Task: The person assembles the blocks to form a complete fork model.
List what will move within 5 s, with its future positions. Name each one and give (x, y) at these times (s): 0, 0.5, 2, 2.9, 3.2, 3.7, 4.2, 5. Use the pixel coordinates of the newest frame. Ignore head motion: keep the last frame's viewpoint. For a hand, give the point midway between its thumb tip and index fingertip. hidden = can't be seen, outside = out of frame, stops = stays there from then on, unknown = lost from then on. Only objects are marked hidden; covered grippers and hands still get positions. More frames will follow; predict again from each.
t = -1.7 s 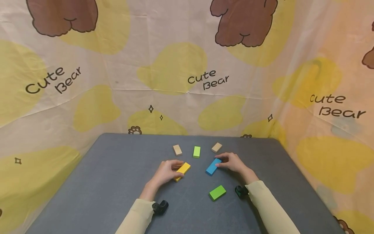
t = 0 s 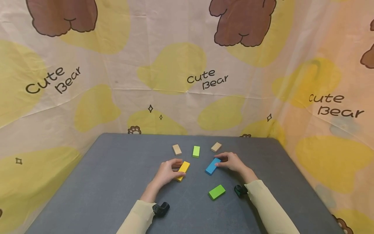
long yellow block: (183, 171) (183, 170) (183, 171) (183, 170) (183, 171) (183, 172) (184, 173) (188, 177)
left hand: (182, 168) (181, 168) (182, 172) (182, 170) (182, 170) (184, 172) (185, 174) (189, 177)

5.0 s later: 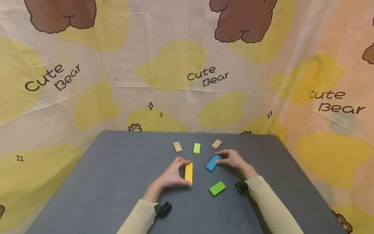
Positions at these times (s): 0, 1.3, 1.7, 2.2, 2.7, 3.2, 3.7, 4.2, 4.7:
long yellow block: (189, 174) (194, 178) (194, 178) (195, 179) stops
left hand: (190, 174) (195, 178) stops

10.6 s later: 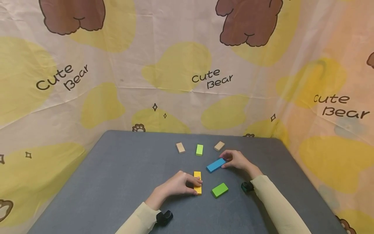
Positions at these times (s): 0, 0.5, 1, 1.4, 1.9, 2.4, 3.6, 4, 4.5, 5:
long blue block: (216, 165) (217, 165) (218, 166) (219, 166) (218, 165) (214, 163) (206, 163) (204, 164) (201, 165) (198, 167)
right hand: (219, 163) (220, 164) (222, 165) (223, 166) (221, 165) (218, 164) (210, 163) (208, 163) (205, 164) (202, 167)

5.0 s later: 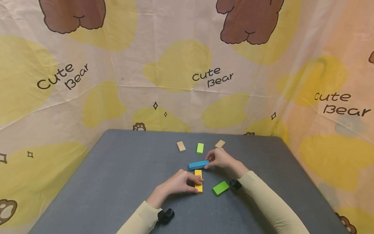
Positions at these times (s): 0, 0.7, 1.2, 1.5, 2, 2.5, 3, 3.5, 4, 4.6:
right hand: (203, 165) (203, 167) (202, 169) (203, 168) (204, 169) (203, 169) (203, 170) (205, 168) (215, 170) (219, 181)

